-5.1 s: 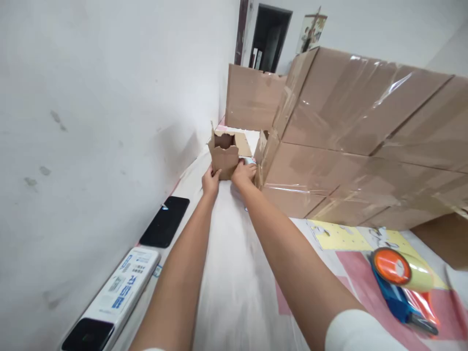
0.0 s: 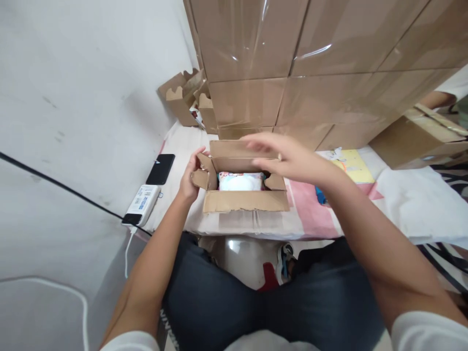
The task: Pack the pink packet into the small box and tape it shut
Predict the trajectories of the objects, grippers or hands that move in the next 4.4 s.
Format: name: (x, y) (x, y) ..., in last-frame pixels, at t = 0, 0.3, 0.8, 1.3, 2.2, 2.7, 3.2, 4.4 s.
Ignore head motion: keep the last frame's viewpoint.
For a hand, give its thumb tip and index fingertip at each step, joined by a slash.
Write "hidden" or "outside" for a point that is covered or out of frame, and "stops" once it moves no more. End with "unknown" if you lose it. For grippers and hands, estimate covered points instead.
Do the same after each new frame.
small cardboard box: (244, 180) (245, 182) (249, 193) (254, 184) (256, 185) (249, 187) stops
orange and blue tape dispenser: (322, 195) (322, 195) (322, 195) (322, 195) (331, 182) (336, 188) (342, 198) (356, 216)
left hand: (191, 156)/(204, 149) (219, 163)/(217, 152) (215, 167)/(220, 166) (227, 177)/(227, 170) (248, 203)/(252, 179) (280, 221)/(289, 210) (327, 220)/(323, 221) (323, 227)/(295, 198)
right hand: (257, 169)/(242, 145) (280, 177)/(279, 153) (287, 200)/(282, 166) (283, 186)/(286, 168) (322, 178)/(322, 173) (322, 180)/(316, 175) unknown

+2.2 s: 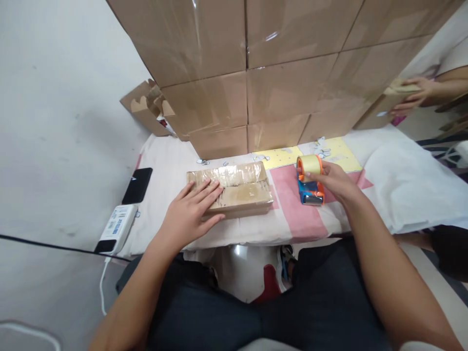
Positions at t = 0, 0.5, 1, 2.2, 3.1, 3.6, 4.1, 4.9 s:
orange and blue tape dispenser: (310, 178) (301, 188) (299, 198) (305, 207) (303, 209) (306, 207) (308, 207) (310, 205)
left hand: (222, 214)/(224, 187) (255, 232)/(263, 218) (306, 224)/(304, 224) (303, 232)/(275, 200) (297, 235)/(274, 205) (294, 237)/(276, 209) (297, 239)/(277, 212) (302, 244)/(300, 256)
right hand: (302, 173)/(303, 168) (298, 179)/(293, 172) unknown

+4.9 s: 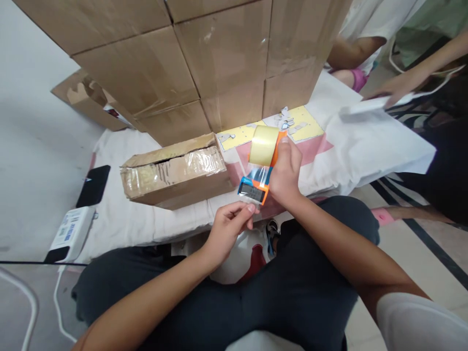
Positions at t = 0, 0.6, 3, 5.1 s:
left hand: (256, 205)/(258, 219) (253, 211)/(257, 224) (266, 199)/(267, 205) (252, 195)/(259, 219)
right hand: (287, 134)/(271, 152) (284, 133)/(271, 153) (281, 150)/(277, 160) (274, 147)/(276, 162)

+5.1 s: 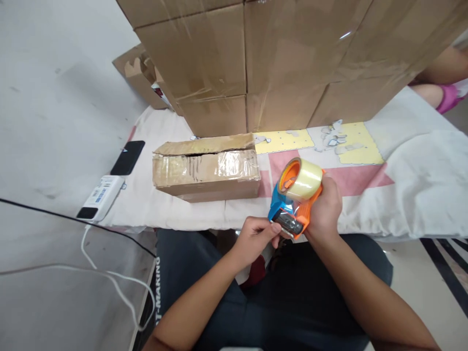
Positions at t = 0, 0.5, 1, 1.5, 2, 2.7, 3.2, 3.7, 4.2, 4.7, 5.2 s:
orange and blue tape dispenser: (296, 197) (299, 196) (306, 192) (303, 193) (299, 196) (295, 198) (295, 197) stops
left hand: (282, 223)/(280, 249) (289, 236)/(295, 240) (294, 235)/(303, 246) (292, 230)/(297, 244) (292, 231)/(296, 250) (291, 233)/(296, 241) (294, 234)/(289, 244) (291, 231)/(284, 244) (279, 227)/(289, 240) (280, 223)/(285, 242) (277, 226)/(288, 238)

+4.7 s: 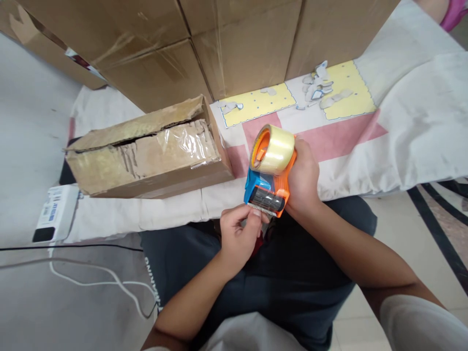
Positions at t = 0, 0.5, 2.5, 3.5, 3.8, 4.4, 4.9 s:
orange and blue tape dispenser: (271, 170) (273, 168) (270, 169) (273, 166) (282, 154) (312, 142) (315, 142)
piece of clear tape: hidden hidden hidden hidden (267, 208) (269, 214) (258, 217)
left hand: (258, 206)/(268, 225) (255, 210)/(270, 220) (264, 208)/(269, 221) (262, 209)/(267, 222) (266, 210)/(269, 221) (266, 212)/(270, 225) (254, 219)/(261, 226)
right hand: (296, 131)/(292, 153) (300, 128)/(298, 154) (296, 130)/(294, 154) (301, 125)/(297, 150) (322, 107)/(301, 132) (316, 117)/(312, 115) (341, 115)/(361, 102)

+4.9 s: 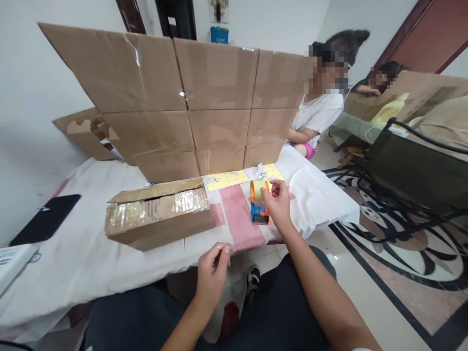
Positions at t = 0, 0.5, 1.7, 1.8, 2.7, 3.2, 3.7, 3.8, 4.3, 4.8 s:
small cardboard box: (159, 214) (159, 214) (159, 214) (159, 214) (163, 200) (163, 202) (167, 204) stops
piece of clear tape: (230, 248) (216, 246) (119, 242) (125, 214) (156, 191) (161, 191) (168, 196) stops
left hand: (227, 247)/(232, 256) (214, 250)/(221, 249) (128, 268)/(141, 271) (98, 265)/(116, 266) (159, 218)/(163, 195) (157, 217)/(161, 196) (158, 218)/(166, 201) stops
right hand: (263, 188)/(269, 184) (215, 253)/(213, 249) (123, 243)/(116, 255) (127, 214)/(127, 224) (158, 188)/(158, 191) (162, 188)/(163, 193) (170, 190)/(172, 196) (170, 191)/(172, 196) stops

